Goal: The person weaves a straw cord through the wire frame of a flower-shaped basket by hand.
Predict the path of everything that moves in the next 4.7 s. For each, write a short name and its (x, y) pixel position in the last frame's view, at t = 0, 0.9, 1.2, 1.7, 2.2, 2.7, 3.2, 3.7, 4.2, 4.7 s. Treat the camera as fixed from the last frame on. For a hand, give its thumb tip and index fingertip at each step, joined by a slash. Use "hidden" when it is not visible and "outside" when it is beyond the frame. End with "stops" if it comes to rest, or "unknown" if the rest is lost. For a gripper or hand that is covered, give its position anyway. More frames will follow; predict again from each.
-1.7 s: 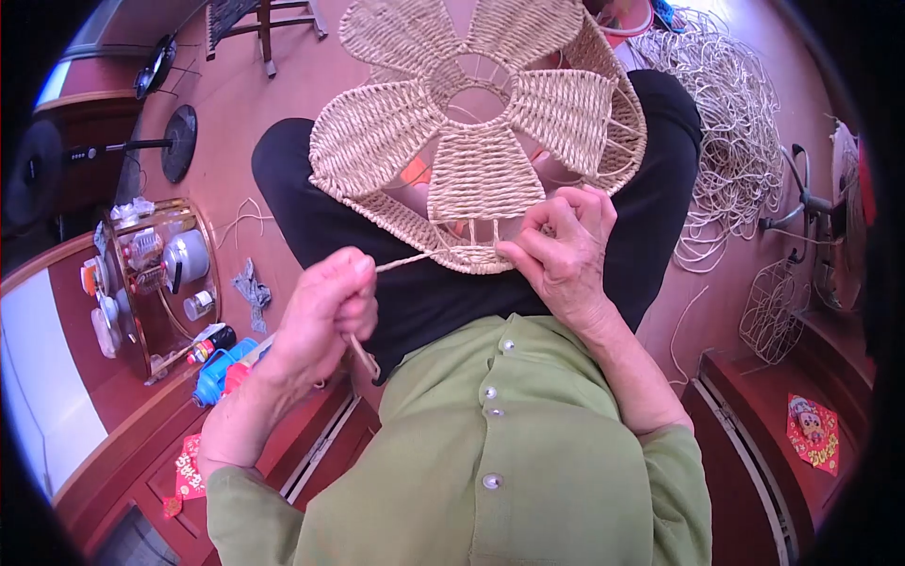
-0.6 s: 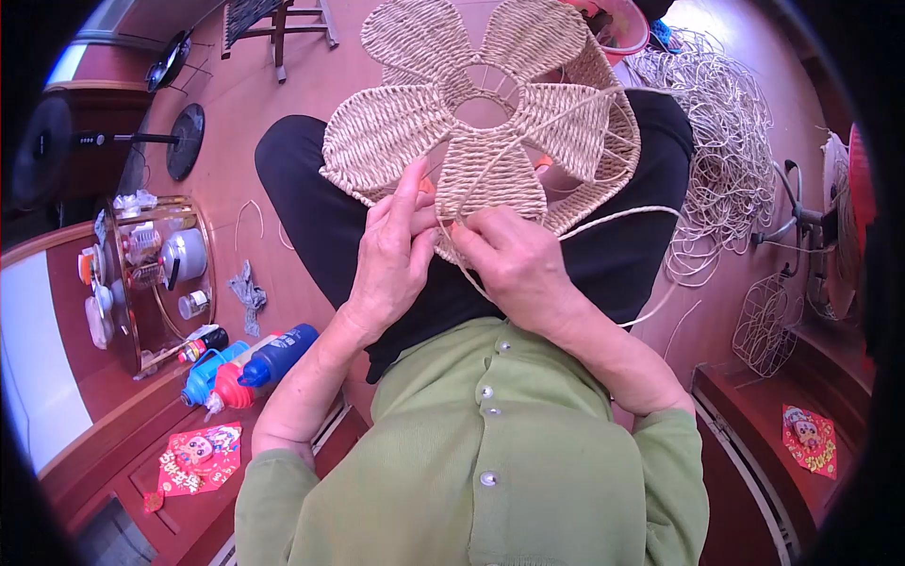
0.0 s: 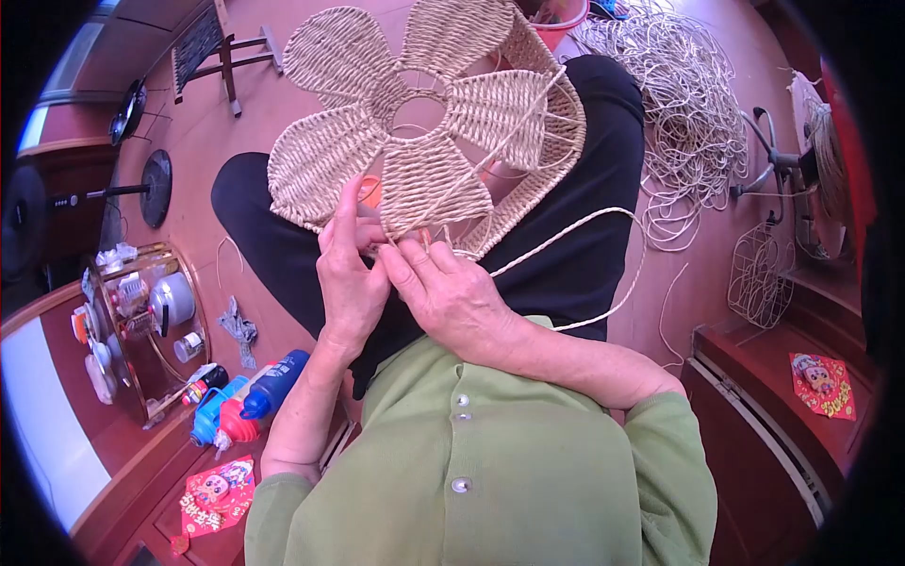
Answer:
straw weaving cord: (573, 225) (468, 319) (464, 318) (498, 326) (500, 323) (506, 321) (484, 322) (495, 323) stops
left hand: (384, 243)/(355, 175) (389, 236)/(370, 170) (381, 250)/(358, 170) (386, 244)/(351, 154) (400, 240)/(353, 151) (404, 234)/(373, 150) (392, 237)/(380, 173) (429, 243)/(435, 230) stops
right hand: (413, 290)/(390, 244) (454, 255)/(453, 237) (454, 271)/(457, 256) (451, 196)/(428, 239) (468, 173)/(428, 240) (458, 181)/(446, 250) (486, 193)/(452, 256) (478, 202)/(453, 242) (491, 193)/(464, 232) (483, 194)/(464, 232)

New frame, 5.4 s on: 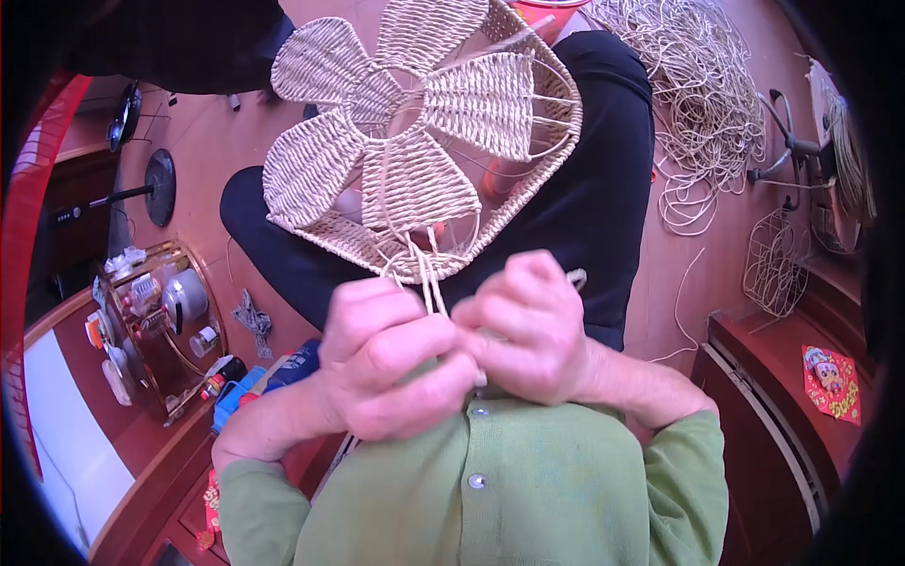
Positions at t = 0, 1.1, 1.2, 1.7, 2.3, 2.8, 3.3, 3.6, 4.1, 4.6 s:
flower-shaped woven basket: (414, 126) (413, 132) (412, 130) (426, 137) (435, 139) (429, 145) (428, 145) (434, 145) stops
straw weaving cord: (433, 293) (474, 339) (469, 340) (440, 358) (443, 365) (438, 352) (437, 362) (441, 363) stops
left hand: (458, 367)/(468, 354) (437, 251)/(456, 234) (439, 248)/(456, 230) (440, 247)/(446, 249) (445, 256)/(450, 259) (445, 250)/(448, 255) (444, 255)/(455, 256) (448, 258)/(456, 261) stops
right hand: (468, 355)/(451, 330) (507, 274)/(486, 254) (503, 281)/(480, 252) (483, 303)/(461, 256) (490, 302)/(474, 264) (474, 329)/(468, 268) (466, 266)/(481, 253) (472, 266)/(487, 257) (482, 279)/(480, 260) (480, 284)/(469, 265)

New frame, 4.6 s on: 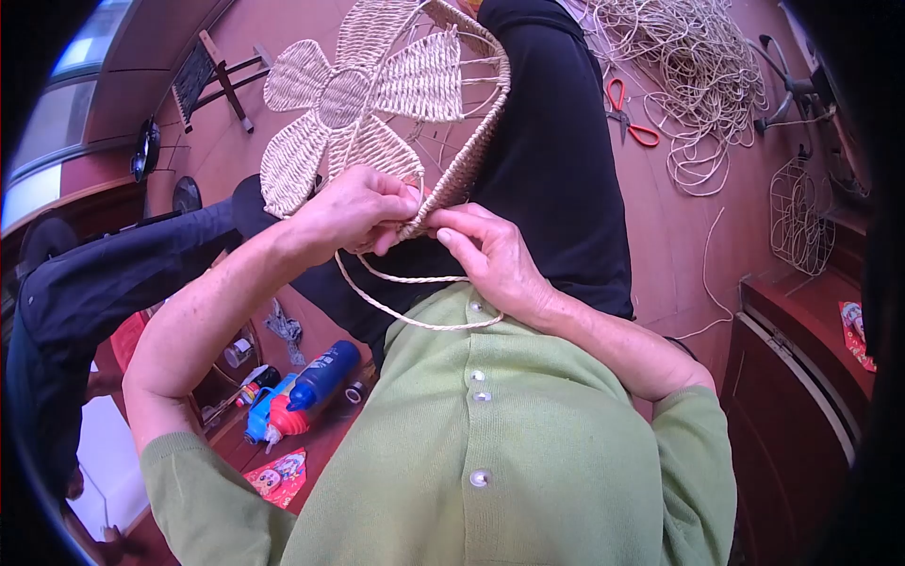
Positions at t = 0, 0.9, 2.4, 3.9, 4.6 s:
straw weaving cord: (414, 321) (404, 325) (407, 338) (474, 223) (463, 227)
left hand: (409, 213)/(415, 219) (403, 217)/(408, 225) (402, 209)/(405, 199) (430, 244)/(399, 210) (447, 217)/(437, 210)
right hand: (440, 237)/(430, 221) (425, 231)/(426, 222) (431, 219)/(431, 222) (487, 242)/(491, 216) (494, 255)/(506, 247)

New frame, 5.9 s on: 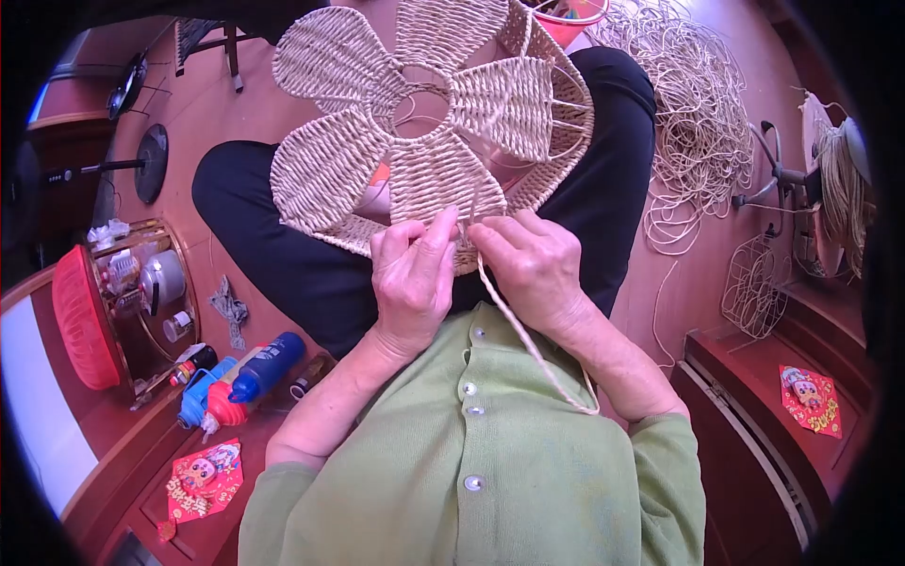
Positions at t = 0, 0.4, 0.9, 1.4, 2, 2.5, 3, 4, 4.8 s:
straw weaving cord: (532, 350) (558, 304) (526, 337) (506, 343) (551, 308) (566, 294) (579, 276) (568, 223) (561, 218)
left hand: (446, 244)/(454, 209) (444, 247)/(451, 201) (442, 241)/(473, 205) (446, 244)/(463, 211) (445, 243)/(465, 206) (445, 246)/(470, 207) (442, 232)/(482, 181) (403, 248)/(382, 168) (399, 251)/(387, 183)
right hand: (489, 248)/(478, 231) (471, 246)/(478, 233) (488, 244)/(491, 225) (489, 237)/(488, 225) (481, 238)/(492, 232) (487, 239)/(483, 230) (479, 237)/(474, 225) (458, 260)/(461, 247) (438, 268)/(428, 253)

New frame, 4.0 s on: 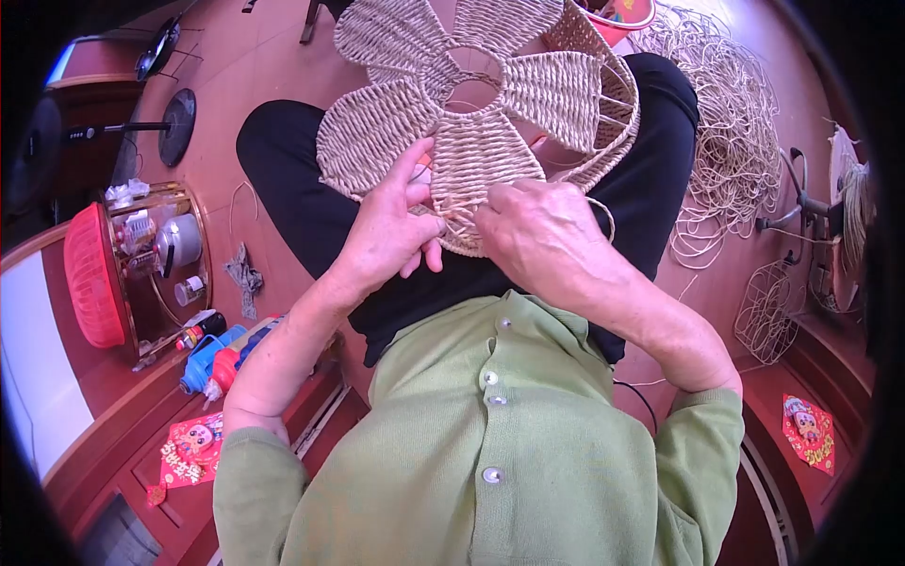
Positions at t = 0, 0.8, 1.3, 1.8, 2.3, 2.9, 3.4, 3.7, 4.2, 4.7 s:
straw weaving cord: (608, 215) (600, 210) (373, 206) (332, 265) (414, 246) (313, 258) (426, 243) (396, 231) (678, 197) (630, 182)
left hand: (440, 223)/(425, 141) (435, 225)/(427, 157) (310, 196)/(326, 159) (186, 273)/(170, 232) (396, 272)/(394, 261) (182, 292)/(175, 288) (400, 253)/(400, 250) (363, 234)/(361, 240) (398, 228)/(404, 188) (437, 221)/(436, 166)
right hand: (495, 240)/(500, 227) (473, 247)/(465, 230) (505, 173)/(501, 145) (572, 222)/(574, 203) (522, 233)/(524, 227) (630, 177)/(608, 177) (522, 231)/(525, 221) (507, 229)/(512, 206) (797, 153)/(782, 140) (490, 235)/(478, 216)

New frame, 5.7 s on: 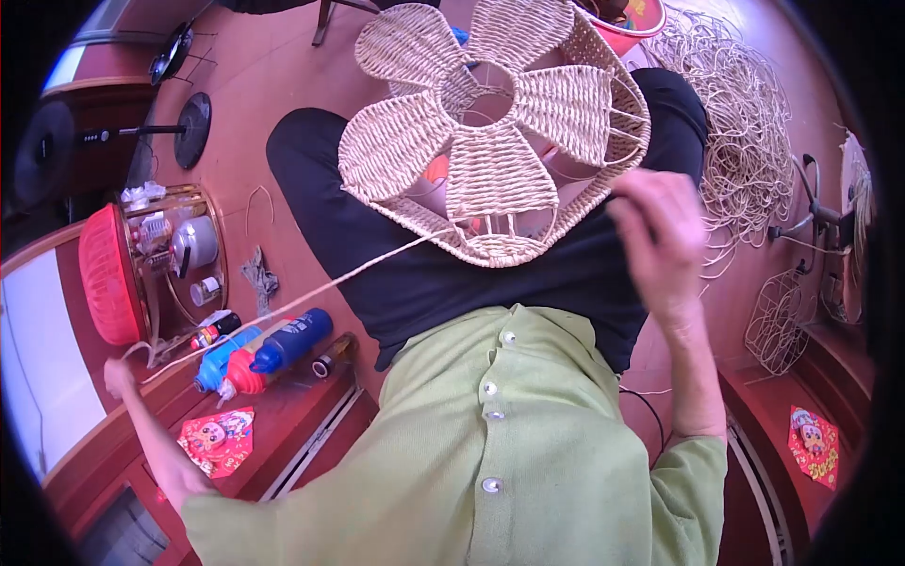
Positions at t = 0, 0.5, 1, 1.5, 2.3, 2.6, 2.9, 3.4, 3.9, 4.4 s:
straw weaving cord: (300, 301) (427, 256) (398, 259) (344, 276) (354, 280) (343, 281) (350, 279) (345, 282) (363, 283) (369, 289)
left hand: (123, 347)/(114, 347) (408, 287)/(402, 266) (345, 275)/(348, 290) (463, 249)/(452, 236) (466, 242)/(453, 237) (458, 243)/(450, 236) (459, 237)/(457, 222) (454, 240)/(453, 225) (488, 245)/(483, 230) (490, 242)/(476, 231)
right hand: (618, 202)/(619, 183) (483, 264)/(463, 225) (498, 246)/(495, 228) (545, 229)/(550, 220) (536, 236)/(541, 228) (545, 240)/(547, 233) (544, 238)/(549, 231) (541, 244)/(544, 239) (548, 245)/(561, 245) (542, 242)/(550, 242)

